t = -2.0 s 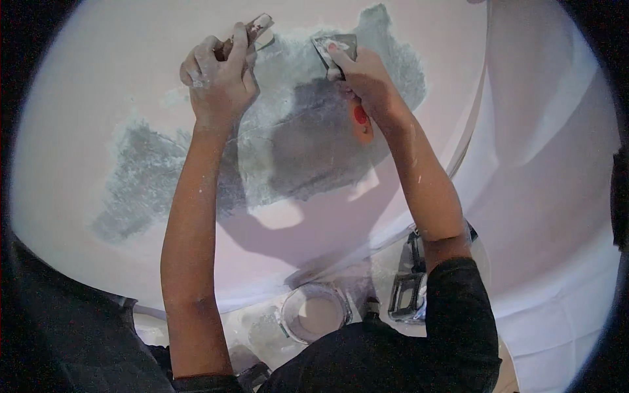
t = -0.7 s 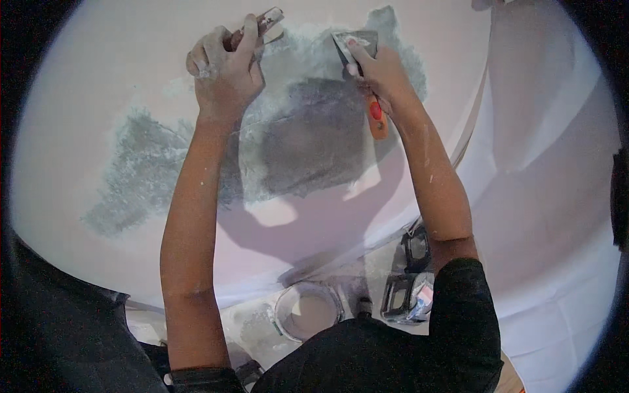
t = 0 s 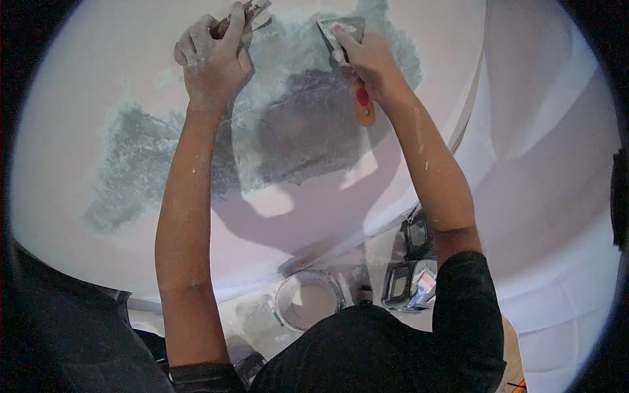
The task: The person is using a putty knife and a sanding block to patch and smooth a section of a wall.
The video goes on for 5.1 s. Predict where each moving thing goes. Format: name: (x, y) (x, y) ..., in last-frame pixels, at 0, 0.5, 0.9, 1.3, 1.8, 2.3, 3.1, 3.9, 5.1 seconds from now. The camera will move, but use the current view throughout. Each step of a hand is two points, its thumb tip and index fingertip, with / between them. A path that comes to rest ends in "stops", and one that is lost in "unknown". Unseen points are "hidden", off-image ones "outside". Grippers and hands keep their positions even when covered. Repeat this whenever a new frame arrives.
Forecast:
orange-handled putty knife: (350, 57) (333, 58) (330, 57) (326, 56) (325, 59) (328, 61) (321, 62) (324, 59) (334, 54)
right hand: (337, 31)/(343, 46) (325, 23)/(321, 49) (324, 24)/(320, 50) (322, 22)/(322, 54) (316, 25)/(318, 54) (312, 29)/(318, 61) (309, 29)/(316, 60) (307, 23)/(321, 57) (311, 22)/(324, 50)

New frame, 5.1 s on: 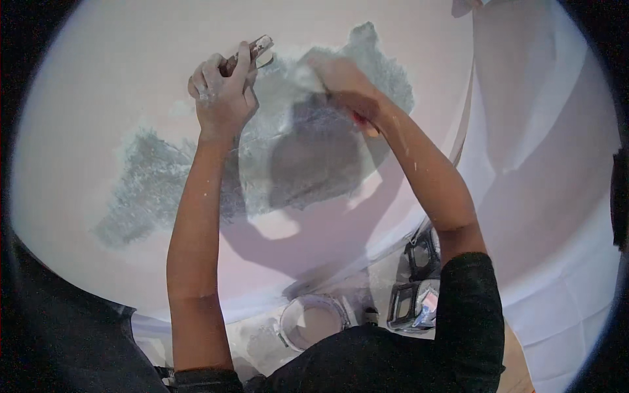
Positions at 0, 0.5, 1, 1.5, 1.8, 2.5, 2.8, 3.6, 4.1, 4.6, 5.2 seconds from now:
orange-handled putty knife: (329, 88) (353, 155) (397, 239) (391, 253) (381, 255) (338, 250) (324, 254) (322, 248) (344, 251) (391, 185) (361, 89)
wooden-handled plastering trowel: (242, 58) (235, 57) (337, 245) (378, 260) (370, 259) (330, 258) (315, 262) (313, 254) (333, 260) (341, 224) (286, 159)
white hanging sheet: (541, 204) (541, 204) (541, 204) (541, 204) (541, 204) hidden hidden hidden (540, 136) stops
left hand: (244, 78)/(248, 50) (235, 69)/(228, 46) (338, 246)/(330, 234) (394, 267)/(384, 253) (386, 268)/(375, 260) (344, 260)/(335, 262) (331, 264)/(318, 257) (329, 257)/(318, 254) (348, 260)/(340, 260) (349, 224)/(341, 215) (290, 167)/(292, 145)
right hand: (307, 60)/(320, 84) (339, 135)/(342, 149) (395, 231)/(390, 220) (392, 248)/(392, 238) (403, 230)/(400, 230) unknown

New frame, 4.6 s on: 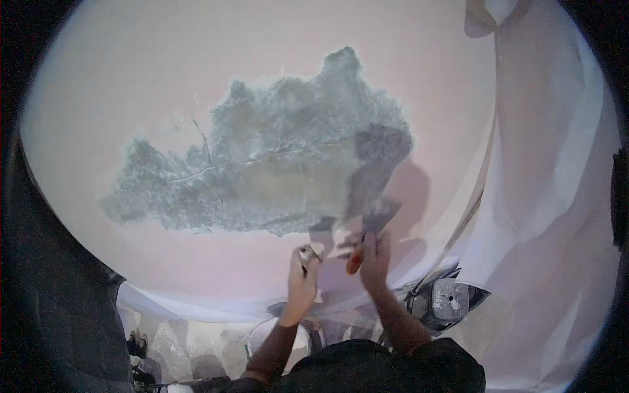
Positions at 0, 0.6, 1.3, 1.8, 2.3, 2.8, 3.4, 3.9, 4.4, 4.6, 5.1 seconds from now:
orange-handled putty knife: (370, 232) (340, 123) (358, 129) (416, 211) (398, 216) (392, 216) (384, 266) (333, 325) (362, 205) (364, 169) (335, 127)
wooden-handled plastering trowel: (308, 259) (254, 185) (278, 215) (291, 217) (289, 218) (349, 241) (342, 291) (296, 352) (244, 264) (245, 182) (231, 154)
left hand: (315, 262)/(311, 251) (256, 193)/(261, 173) (281, 221)/(282, 206) (298, 224)/(300, 215) (296, 227)/(300, 216) (354, 248)/(356, 240) (373, 299)/(355, 299) (324, 353)/(312, 358) (266, 264)/(256, 270) (257, 190)/(244, 197) (243, 158)/(239, 167)
right hand: (365, 236)/(361, 236) (335, 115)/(339, 123) (355, 128)/(358, 128) (410, 213)/(413, 207) (401, 218)/(390, 216) (398, 218)/(384, 214) (391, 269)/(376, 261) (335, 336)/(323, 333) (361, 213)/(356, 212) (359, 161)/(358, 158) (326, 104)/(325, 120)

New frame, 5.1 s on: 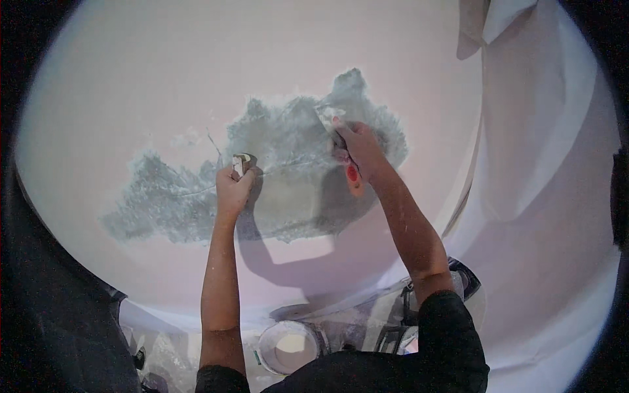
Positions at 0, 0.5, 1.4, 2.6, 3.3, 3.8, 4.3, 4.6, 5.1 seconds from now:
orange-handled putty knife: (342, 140) (346, 139) (353, 134) (344, 138) (329, 136) (325, 142) (324, 138) stops
right hand: (334, 120)/(332, 134) (339, 117)/(337, 133) (341, 115)/(343, 129) (336, 113)/(336, 126) (321, 111)/(321, 125) (316, 114)/(316, 128) (314, 117)/(315, 129) (318, 112)/(318, 123) (318, 110)/(320, 122)

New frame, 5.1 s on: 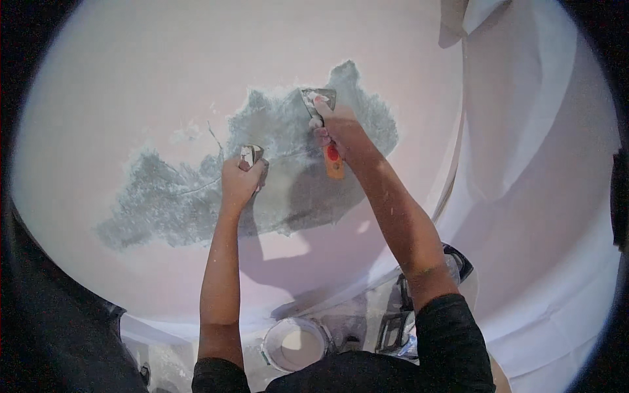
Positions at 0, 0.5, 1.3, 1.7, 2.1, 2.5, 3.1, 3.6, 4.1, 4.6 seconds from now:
orange-handled putty knife: (325, 126) (325, 126) (354, 311) (360, 324) (380, 283) (391, 258) (351, 270) (287, 379) (256, 362) (166, 285)
wooden-handled plastering trowel: (249, 159) (248, 157) (296, 306) (303, 307) (324, 293) (345, 266) (304, 310) outside outside (187, 325)
left hand: (261, 162)/(256, 175) (260, 160)/(254, 173) (305, 313)/(302, 305) (309, 309)/(310, 312) (326, 295)/(321, 286) (353, 269)/(342, 264) (312, 308)/(301, 296) outside outside/(224, 392) (200, 330)/(199, 319)
right hand: (315, 100)/(317, 112) (315, 101)/(316, 114) (341, 300)/(346, 306) (345, 319)/(350, 327) (369, 279)/(371, 283) (382, 254)/(383, 254) (349, 273)/(344, 268) (283, 375)/(282, 378) (251, 360)/(248, 352) (156, 276)/(161, 272)

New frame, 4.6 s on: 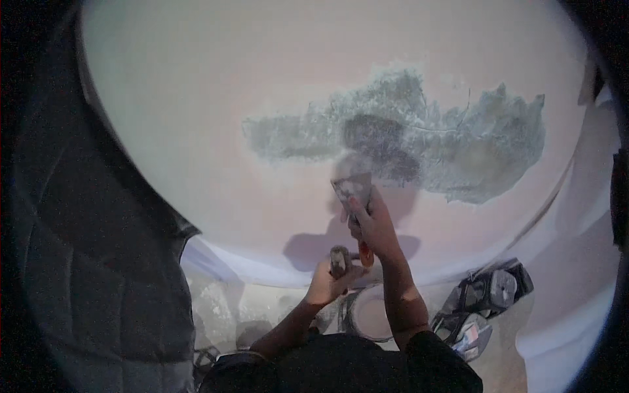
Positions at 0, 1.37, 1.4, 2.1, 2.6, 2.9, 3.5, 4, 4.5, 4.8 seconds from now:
orange-handled putty knife: (359, 212) (475, 295) (483, 296) (453, 346) (433, 359) (434, 354) (486, 272) (528, 175) (529, 132) (528, 130)
wooden-handled plastering trowel: (340, 264) (433, 315) (435, 314) (423, 328) (425, 336) (398, 333) (418, 287) (506, 214) (520, 161) (520, 159)
left hand: (359, 272)/(357, 260) (440, 322)/(434, 308) (444, 323)/(439, 307) (418, 334)/(429, 316) (419, 344)/(435, 325) (390, 345)/(405, 322) (423, 288)/(426, 283) (517, 214)/(514, 207) (532, 165)/(527, 163) (533, 165)/(528, 165)
right hand: (353, 198)/(352, 197) (467, 306)/(464, 303) (475, 306)/(472, 304) (443, 349)/(443, 357) (428, 366)/(429, 363) (428, 357)/(428, 358) (490, 275)/(482, 282) (526, 175)/(524, 167) (526, 117)/(523, 119) (522, 116)/(519, 119)

